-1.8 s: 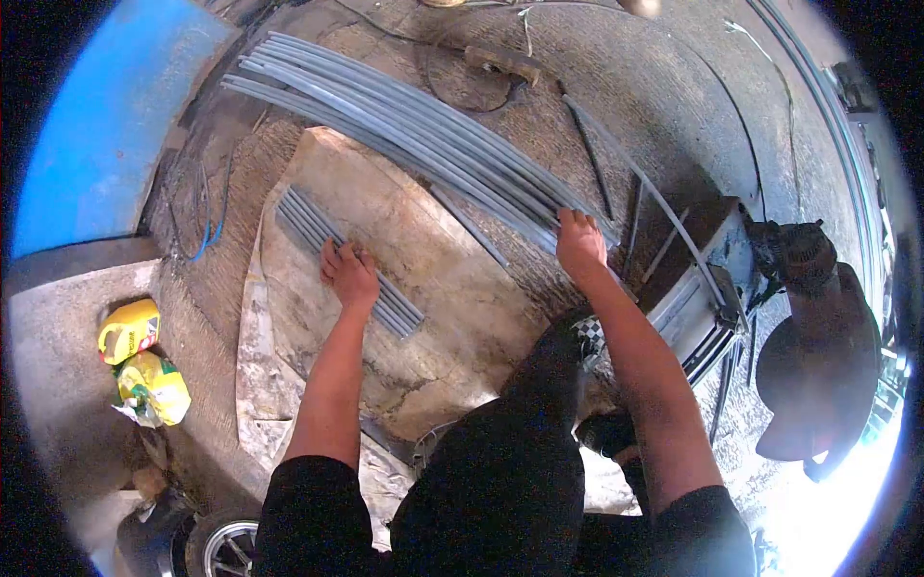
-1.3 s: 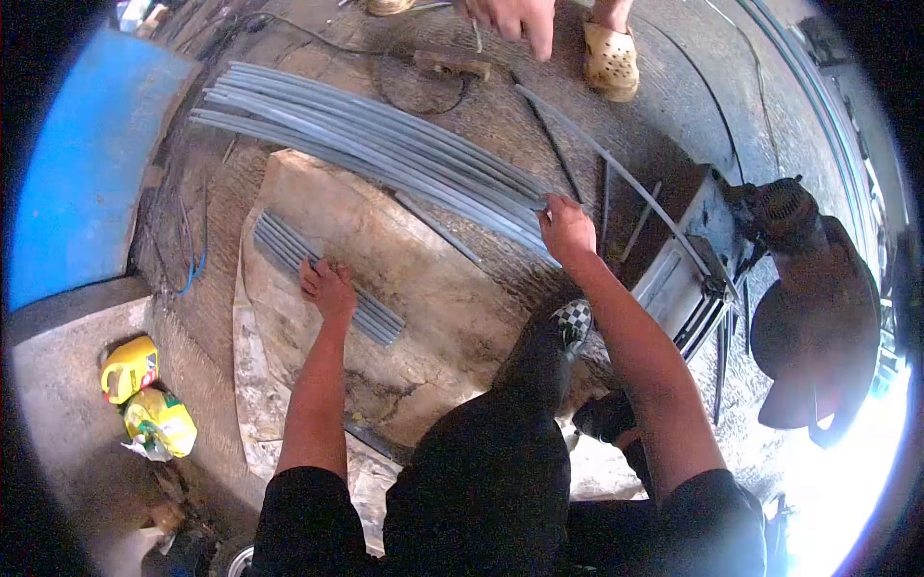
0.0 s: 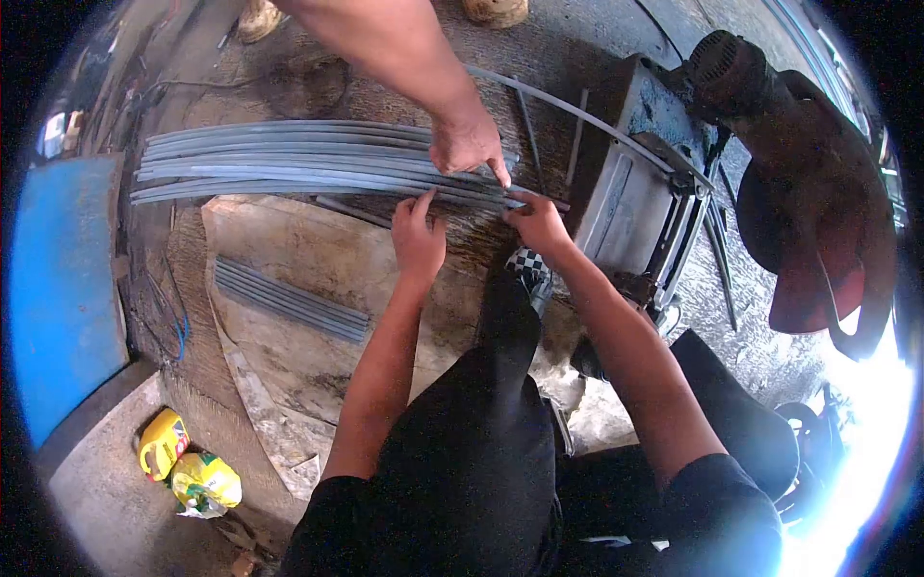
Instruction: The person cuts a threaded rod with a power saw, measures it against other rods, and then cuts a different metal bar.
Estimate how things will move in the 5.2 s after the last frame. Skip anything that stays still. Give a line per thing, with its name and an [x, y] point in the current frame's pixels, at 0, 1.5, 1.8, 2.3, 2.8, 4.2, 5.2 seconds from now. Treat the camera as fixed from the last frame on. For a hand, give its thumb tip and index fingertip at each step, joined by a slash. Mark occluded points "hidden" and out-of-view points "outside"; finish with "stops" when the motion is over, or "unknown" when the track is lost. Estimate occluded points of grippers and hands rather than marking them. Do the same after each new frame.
left hand: [437, 219]/[431, 189] [434, 213]/[434, 192] [423, 210]/[422, 195] [390, 227]/[385, 219] [390, 235]/[382, 226] [304, 302]/[274, 312] [301, 288]/[278, 286]
right hand: [505, 217]/[508, 197] [495, 226]/[505, 207] [494, 230]/[501, 210] [484, 236]/[491, 210] [481, 239]/[489, 206] [474, 242]/[483, 220] [473, 246]/[478, 228]

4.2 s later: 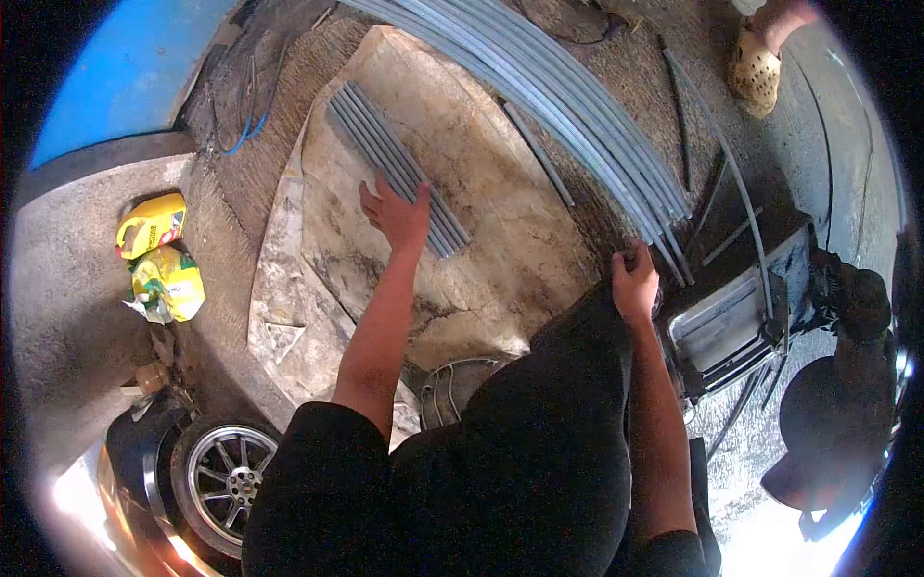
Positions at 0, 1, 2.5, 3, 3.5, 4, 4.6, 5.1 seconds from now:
long light-gray metal rod: [736, 173] [736, 173] [736, 214] [735, 220] [733, 213] [735, 218] [744, 255] [751, 273]
metal vise crank handle: hidden hidden hidden [683, 406] [682, 407] [668, 394] stops
left hand: [421, 185]/[383, 172] [426, 170]/[402, 151] [735, 162]/[741, 145] [741, 189]/[728, 159] [743, 192]/[729, 158] [744, 194]/[732, 160] [721, 162]/[726, 144] [746, 209]/[751, 189]
right hand: [617, 253]/[634, 241] [613, 256]/[624, 244] [721, 378]/[723, 371] [688, 407]/[683, 398] [687, 407]/[679, 395] [679, 398]/[675, 391] [669, 408]/[668, 398] [740, 478]/[744, 474]

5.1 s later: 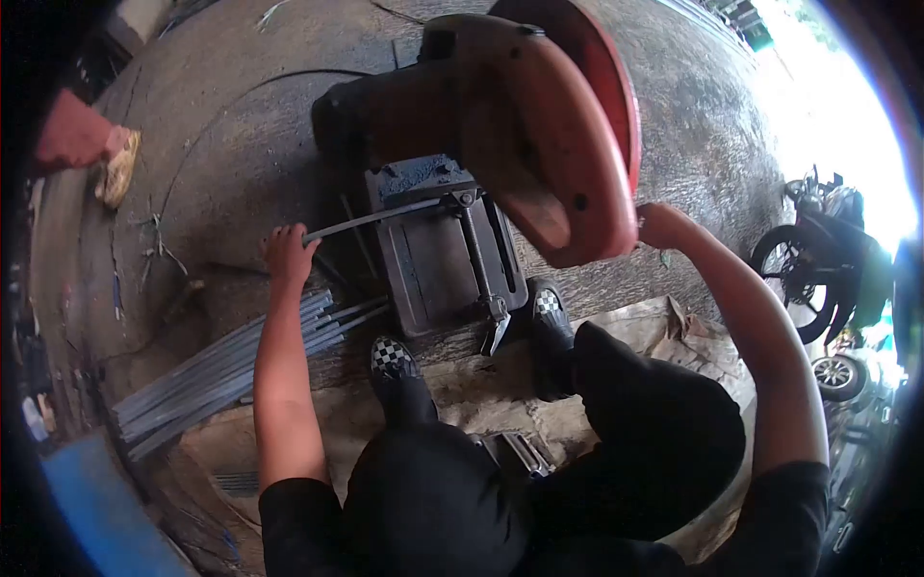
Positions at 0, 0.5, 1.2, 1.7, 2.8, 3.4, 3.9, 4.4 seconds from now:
long light-gray metal rod: [407, 208] [494, 190] [488, 192] [489, 191] [492, 188] [496, 188] [502, 188] [518, 187]
short dark metal bar: hidden [578, 221] [588, 230] [566, 201] [550, 190] [552, 190] [575, 206] [653, 226]
left hand: [318, 239]/[302, 232] [326, 224]/[314, 208] [309, 224]/[311, 223] [322, 228]/[321, 227] [347, 229]/[345, 228] [356, 233]/[355, 232] [377, 225]/[375, 223] [440, 179]/[438, 177]
right hand: [633, 236]/[634, 224] [577, 209]/[567, 217] [615, 222]/[609, 226] [583, 194]/[582, 201] [569, 183]/[569, 187] [571, 180]/[570, 184] [590, 196]/[591, 199] [655, 231]/[646, 222]

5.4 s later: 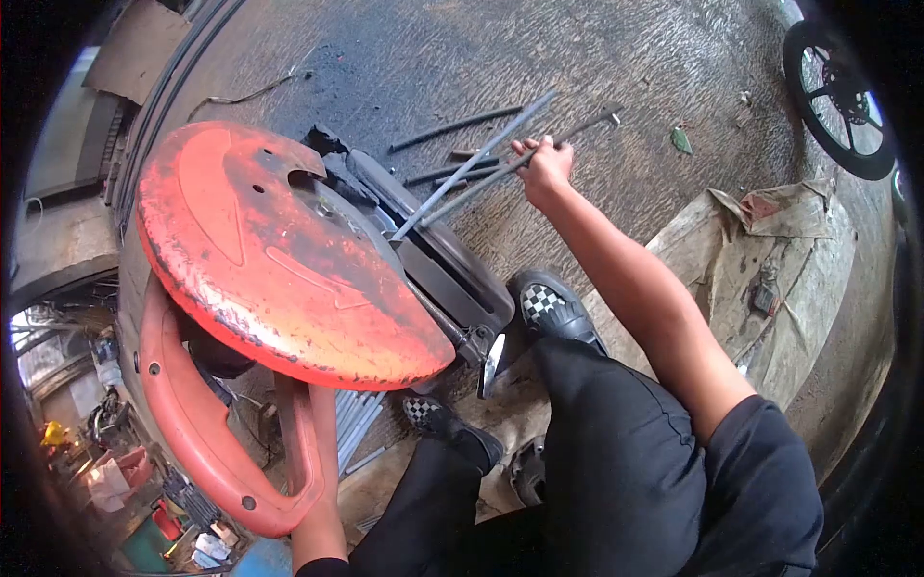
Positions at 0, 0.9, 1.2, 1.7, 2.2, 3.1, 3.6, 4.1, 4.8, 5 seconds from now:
short dark metal bar: [520, 163] [479, 162] [482, 161] [488, 158] [479, 160] [482, 157] stops
red chop saw: [277, 267] [277, 267] [277, 267] [277, 267] [277, 267] [277, 267] [277, 267] [329, 277] [360, 278] [361, 277]
left hand: [340, 328]/[342, 320] [361, 337]/[362, 329] [367, 337]/[369, 330] [369, 352]/[370, 345] [385, 351]/[385, 345] [380, 378]/[380, 371] [189, 568]/[196, 544] [375, 478]/[374, 449] [463, 441]/[470, 432] [466, 439]/[471, 429]
right hand: [544, 137]/[545, 141] [504, 129]/[503, 133] [505, 132]/[498, 137] [512, 128]/[505, 131] [498, 133]/[489, 140] [488, 134]/[496, 136] stops

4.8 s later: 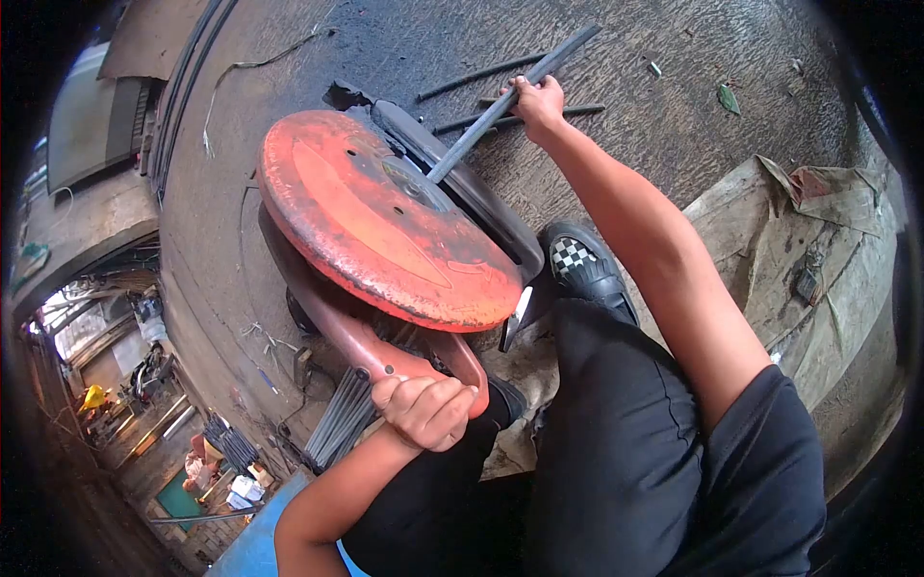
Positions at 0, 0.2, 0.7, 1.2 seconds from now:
left hand: [463, 399]/[471, 390] [466, 397]/[473, 387] [468, 395]/[476, 384] [543, 393]/[532, 393]

